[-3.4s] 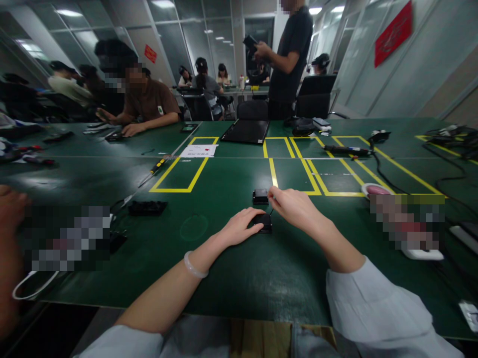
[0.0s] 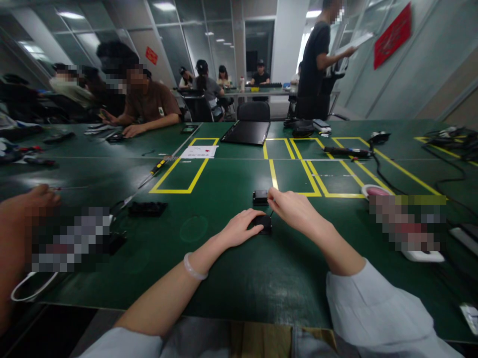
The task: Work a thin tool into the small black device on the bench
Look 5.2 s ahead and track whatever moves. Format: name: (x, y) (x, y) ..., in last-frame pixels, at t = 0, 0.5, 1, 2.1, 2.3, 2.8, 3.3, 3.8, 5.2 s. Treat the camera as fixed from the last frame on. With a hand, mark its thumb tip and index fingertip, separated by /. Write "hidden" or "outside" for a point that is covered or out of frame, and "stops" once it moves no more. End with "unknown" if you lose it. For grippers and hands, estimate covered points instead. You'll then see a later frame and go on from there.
right hand: (270, 199)/(272, 200) (270, 200)/(272, 200) (269, 199)/(272, 200) (269, 200)/(269, 200) (269, 200)/(269, 199) (270, 200)/(266, 180) (271, 200)/(266, 191) (271, 200)/(266, 193) (270, 200)/(269, 198)

